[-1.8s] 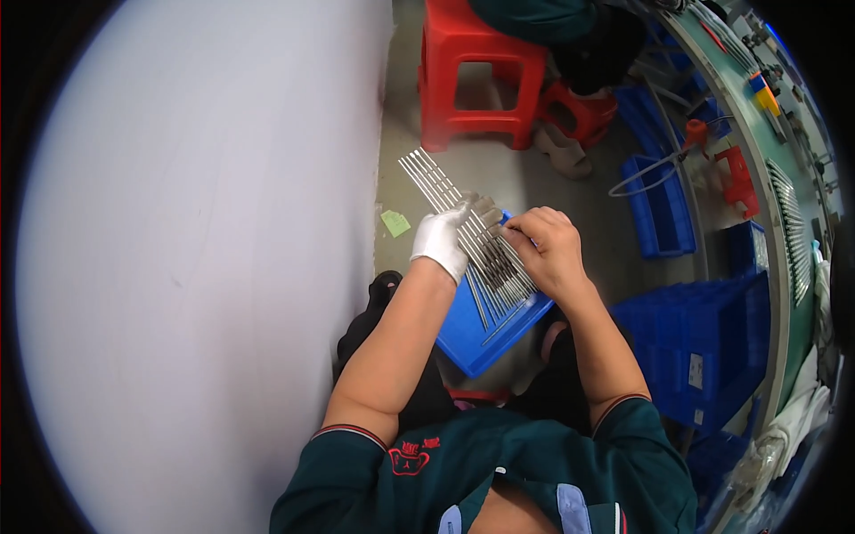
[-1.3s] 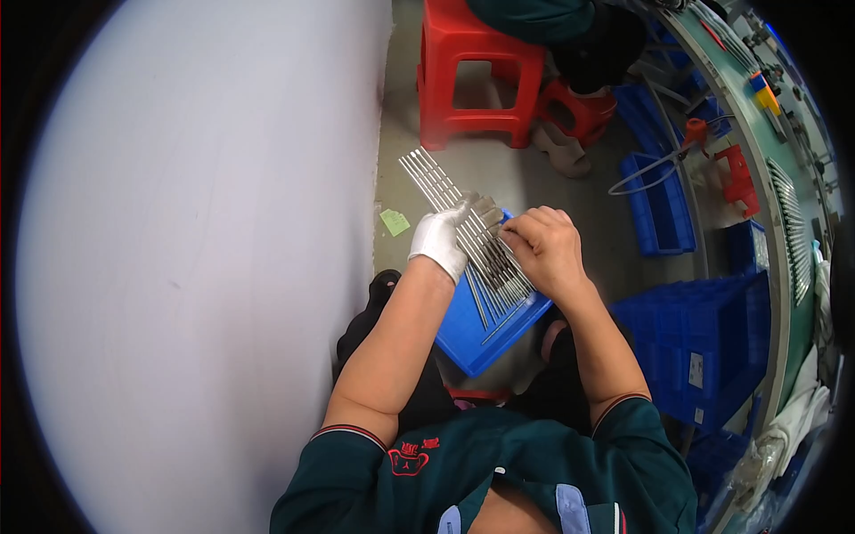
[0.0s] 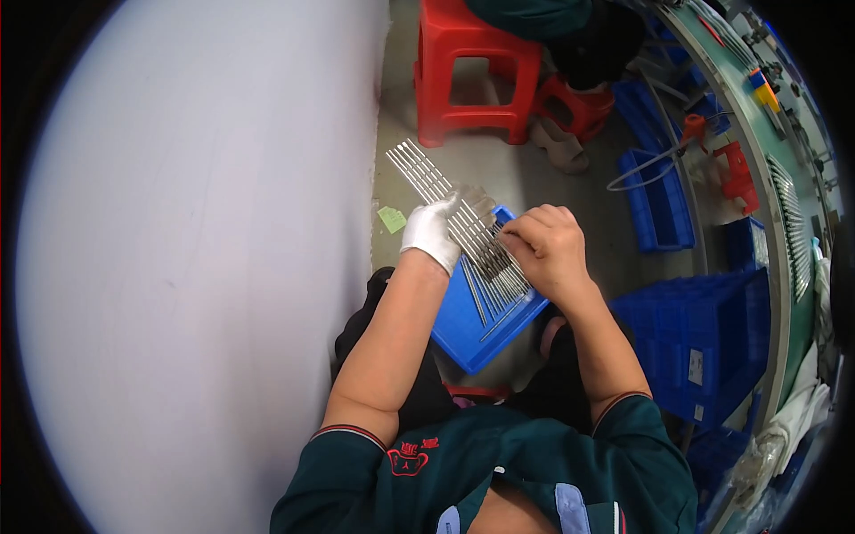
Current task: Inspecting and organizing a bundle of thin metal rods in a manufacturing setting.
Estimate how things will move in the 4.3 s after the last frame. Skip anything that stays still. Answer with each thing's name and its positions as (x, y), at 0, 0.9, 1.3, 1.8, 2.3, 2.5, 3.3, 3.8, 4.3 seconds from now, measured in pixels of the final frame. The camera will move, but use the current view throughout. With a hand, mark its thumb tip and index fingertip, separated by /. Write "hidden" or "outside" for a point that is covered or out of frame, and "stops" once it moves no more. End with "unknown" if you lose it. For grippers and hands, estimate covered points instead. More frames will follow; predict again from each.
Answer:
thin metal pin: (496, 234) (490, 238) (486, 243) (485, 241) (481, 248) (484, 245) (482, 246) (475, 252) (484, 243)
right hand: (510, 236)/(514, 235) (505, 240)/(506, 236) (500, 245)/(500, 239) (501, 245)/(502, 238) (494, 249)/(494, 243) (497, 248)/(498, 241) (495, 253)/(496, 246) (488, 254)/(490, 248) (497, 245)/(501, 238)

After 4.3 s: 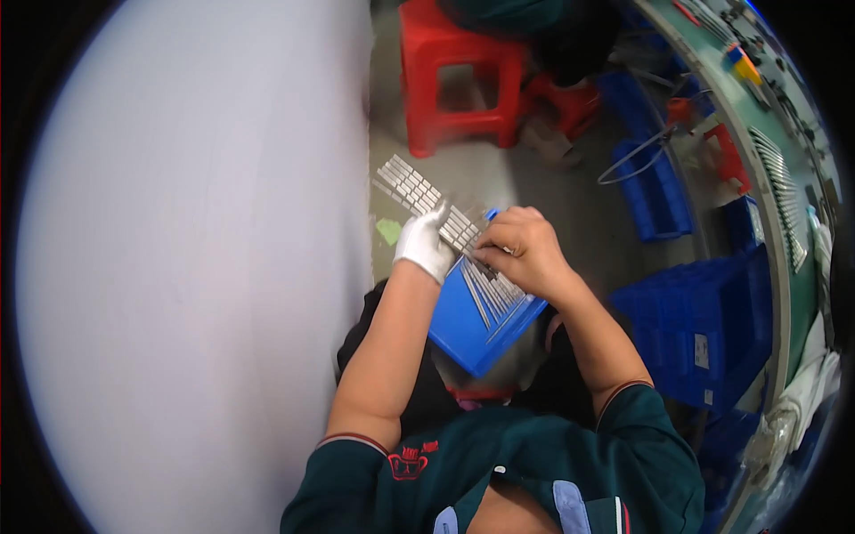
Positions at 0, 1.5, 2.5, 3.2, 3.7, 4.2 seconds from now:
bundle of thin metal rods: (442, 218) (745, 142) hidden hidden hidden hidden
thin metal pin: (470, 252) hidden hidden (613, 275) (635, 286) (635, 290)
left hand: (440, 198)/(449, 194) (762, 168)/(750, 146) (775, 228)/(782, 192) (463, 314)/(455, 326) (479, 300)/(463, 304) (470, 311)/(456, 311)
right hand: (482, 253)/(486, 246) (598, 251)/(599, 247) (624, 250)/(624, 247) (619, 277)/(625, 272) (637, 291)/(640, 282) (635, 296)/(640, 286)

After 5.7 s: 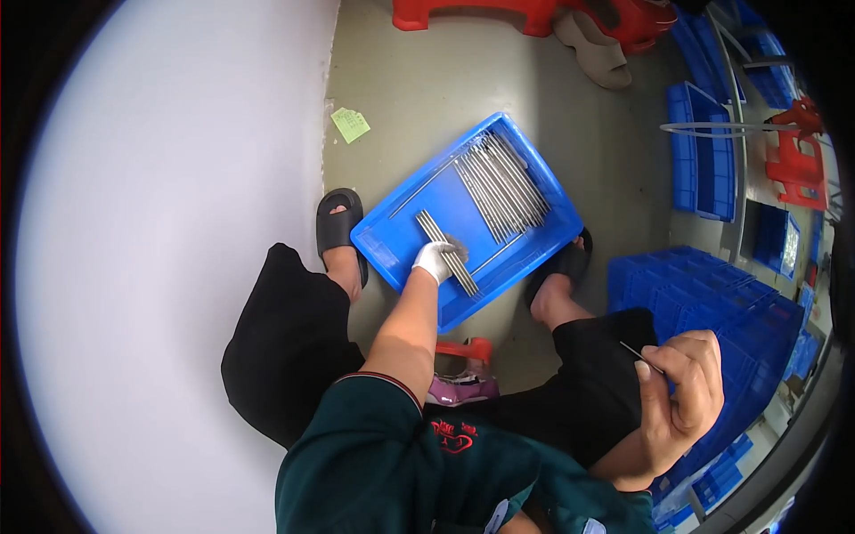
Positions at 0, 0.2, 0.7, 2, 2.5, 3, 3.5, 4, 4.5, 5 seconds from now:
bundle of thin metal rods: (448, 252) (446, 257) (486, 201) (536, 199) (537, 280) (531, 311) stops
thin metal pin: (639, 355) (635, 358) (645, 310) hidden (662, 119) (558, 153) (553, 153) (549, 149) (546, 146) (556, 145)
left hand: (447, 245)/(445, 235) (448, 251)/(446, 241) (470, 182)/(489, 141) (568, 179)/(560, 100) (565, 272)/(592, 254) (552, 315)/(578, 293) (555, 326)/(577, 299) stops
right hand: (634, 365)/(653, 353) (635, 366)/(653, 358) (656, 314)/(666, 311) (668, 249)/(663, 234) (685, 133)/(679, 117) (569, 162)/(560, 154) (565, 166)/(557, 157) (561, 162)/(553, 153) (556, 157)/(548, 154) (571, 154)/(563, 146)

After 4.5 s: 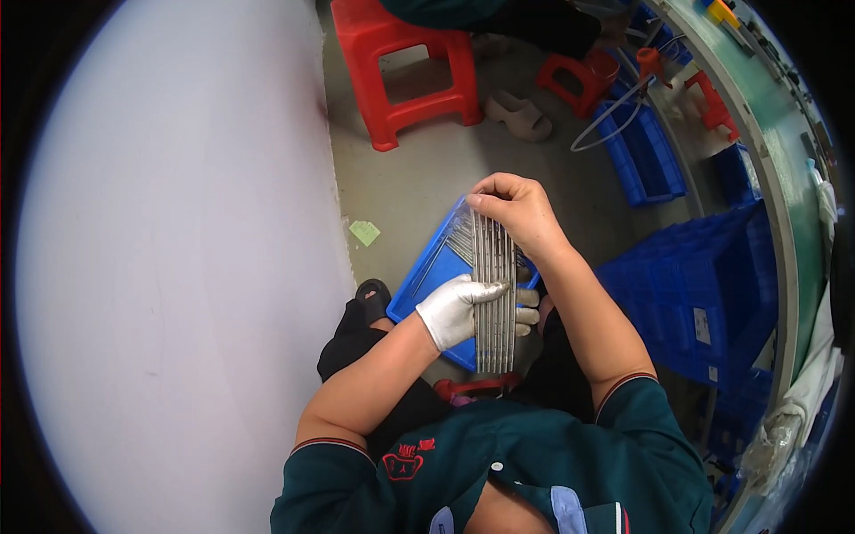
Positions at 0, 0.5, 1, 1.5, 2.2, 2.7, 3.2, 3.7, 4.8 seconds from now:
bundle of thin metal rods: (494, 287) (493, 288) (485, 281) (486, 279) (484, 278) (475, 270) (463, 257) stops
thin metal pin: (465, 196) (471, 194) (490, 183) (478, 193) (478, 190) (487, 180) (475, 199) (463, 209) (456, 209)
left hand: (502, 280)/(524, 274) (504, 282)/(524, 273) (500, 277)/(513, 263) (498, 273)/(511, 262) (498, 276)/(511, 258) (492, 271)/(501, 250) (481, 259)/(488, 243) stops
right hand: (470, 199)/(469, 200) (479, 194)/(476, 193) (497, 181)/(496, 180) (483, 190)/(482, 190) (483, 187)/(482, 187) (496, 176)/(494, 176) (487, 194)/(489, 193) (475, 208)/(477, 207) (470, 210)/(471, 208)

